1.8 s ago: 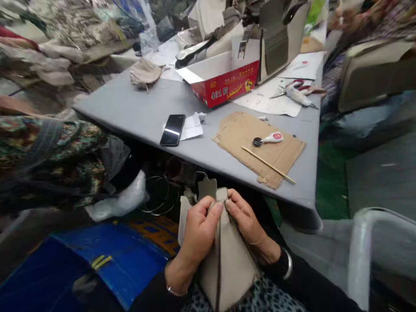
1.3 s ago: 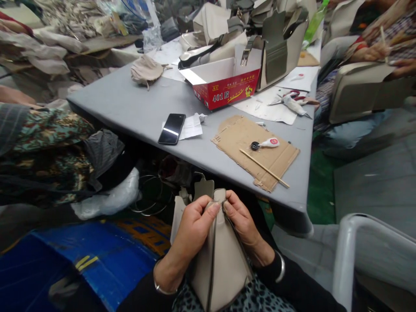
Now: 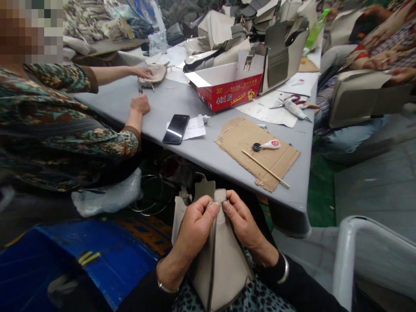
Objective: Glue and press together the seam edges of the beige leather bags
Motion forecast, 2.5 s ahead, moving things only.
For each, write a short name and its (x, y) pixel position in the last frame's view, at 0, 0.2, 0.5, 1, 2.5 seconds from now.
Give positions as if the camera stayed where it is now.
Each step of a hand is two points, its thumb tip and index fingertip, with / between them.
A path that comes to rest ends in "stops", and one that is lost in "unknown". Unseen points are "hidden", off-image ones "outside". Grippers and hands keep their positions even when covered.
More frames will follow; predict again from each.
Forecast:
beige leather bag with buckle strap: (222, 256) (222, 257) (222, 255) (219, 255) (210, 231)
left hand: (220, 202)/(213, 216) (220, 202)/(212, 216) (214, 196)/(216, 212) (214, 195)/(216, 210) unknown
right hand: (224, 202)/(219, 203) (224, 202)/(218, 203) (225, 202)/(219, 202) (224, 202)/(217, 203) (236, 245)/(223, 239)

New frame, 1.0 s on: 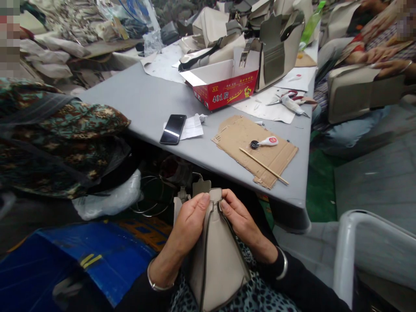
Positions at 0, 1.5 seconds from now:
beige leather bag with buckle strap: (218, 254) (207, 231)
right hand: (222, 201)/(215, 203) (234, 244)/(220, 239)

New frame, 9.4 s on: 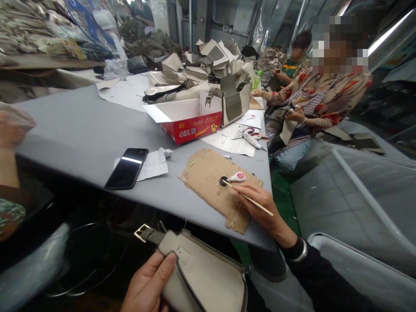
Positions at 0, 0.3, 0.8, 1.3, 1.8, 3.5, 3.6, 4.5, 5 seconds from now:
beige leather bag with buckle strap: (205, 277) (207, 289) outside outside outside (200, 294) (210, 297) (225, 284) (226, 284)
thin wooden glue stick: (249, 198) (262, 204) (227, 242) (223, 252) (226, 267) (251, 193) (253, 193) (258, 220) (256, 216)
left hand: (180, 251)/(182, 251) (179, 253)/(184, 256) (176, 270)/(183, 266) (176, 274)/(183, 269) (170, 274)/(173, 277) (179, 262)/(175, 275) (184, 256)/(180, 271) (208, 233)/(205, 249) (208, 233)/(205, 248)
right hand: (241, 193)/(232, 188) (245, 198)/(241, 193) (218, 247)/(215, 244) (214, 259)/(209, 259) (213, 281)/(204, 277) (240, 191)/(233, 187) (240, 192)/(234, 187) (243, 222)/(239, 222) (241, 221)/(240, 222)

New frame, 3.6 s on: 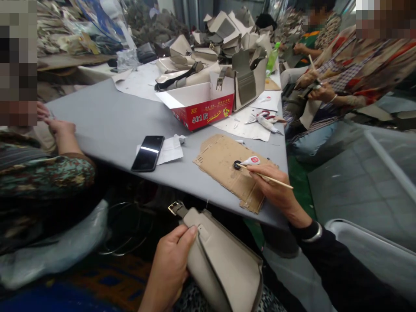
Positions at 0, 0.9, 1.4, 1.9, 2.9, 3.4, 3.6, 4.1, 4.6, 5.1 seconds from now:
beige leather bag with buckle strap: (224, 263) (238, 254) (238, 254) (238, 254) (227, 281) (228, 293) (228, 289) (221, 274) (203, 308) outside
thin wooden glue stick: (265, 176) (270, 200) (269, 197) (265, 197) (251, 222) (254, 229) (252, 224) (246, 194) (250, 184) (250, 184)
left hand: (200, 228)/(197, 241) (221, 211)/(218, 225) (221, 211)/(219, 224) (220, 212)/(218, 225) (204, 229)/(204, 241) (204, 239)/(206, 248) (205, 237)/(207, 245) (197, 228)/(199, 239) (189, 247)/(193, 244) (185, 277)/(193, 269)
right hand: (252, 175)/(246, 171) (255, 202)/(251, 202) (253, 201)/(251, 203) (253, 198)/(252, 202) (239, 227)/(236, 225) (241, 234)/(237, 235) (240, 230)/(237, 230) (243, 193)/(231, 191) (221, 227)/(206, 218) (197, 268)/(192, 262)

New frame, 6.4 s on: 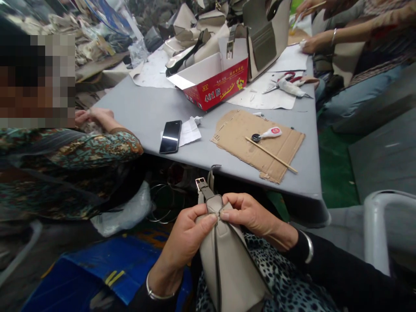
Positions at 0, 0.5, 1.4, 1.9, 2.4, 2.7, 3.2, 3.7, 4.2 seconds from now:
beige leather bag with buckle strap: (231, 260) (236, 257) (239, 254) (239, 256) (238, 255) (238, 255) (237, 255) (237, 258) (234, 266)
left hand: (220, 215)/(224, 211) (221, 212)/(222, 206) (226, 214)/(223, 205) (226, 215)/(225, 204) (226, 214)/(225, 202) (225, 214)/(224, 201) (225, 215)/(225, 203) (226, 218)/(225, 207) (221, 217)/(217, 212)
right hand: (221, 217)/(223, 214) (225, 208)/(224, 214) (225, 206)/(226, 212) (226, 205)/(226, 211) (226, 204)/(226, 210) (225, 204)/(225, 211) (224, 204)/(225, 211) (225, 206)/(229, 213) (214, 213)/(222, 219)

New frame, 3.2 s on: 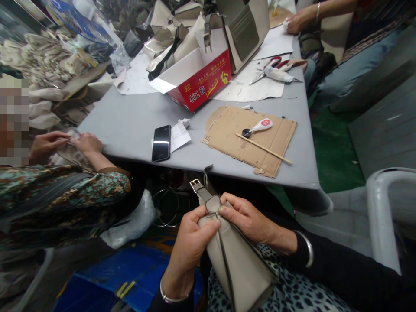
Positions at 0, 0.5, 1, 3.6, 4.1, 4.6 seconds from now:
beige leather bag with buckle strap: (236, 260) (235, 264) (233, 273) hidden hidden hidden
left hand: (221, 220)/(222, 206) (221, 224)/(221, 211) (216, 224)/(214, 217) unknown
right hand: (218, 210)/(222, 215) (218, 213)/(226, 217) (208, 221)/(218, 224) outside (377, 269)/(413, 260) (366, 268)/(393, 259)

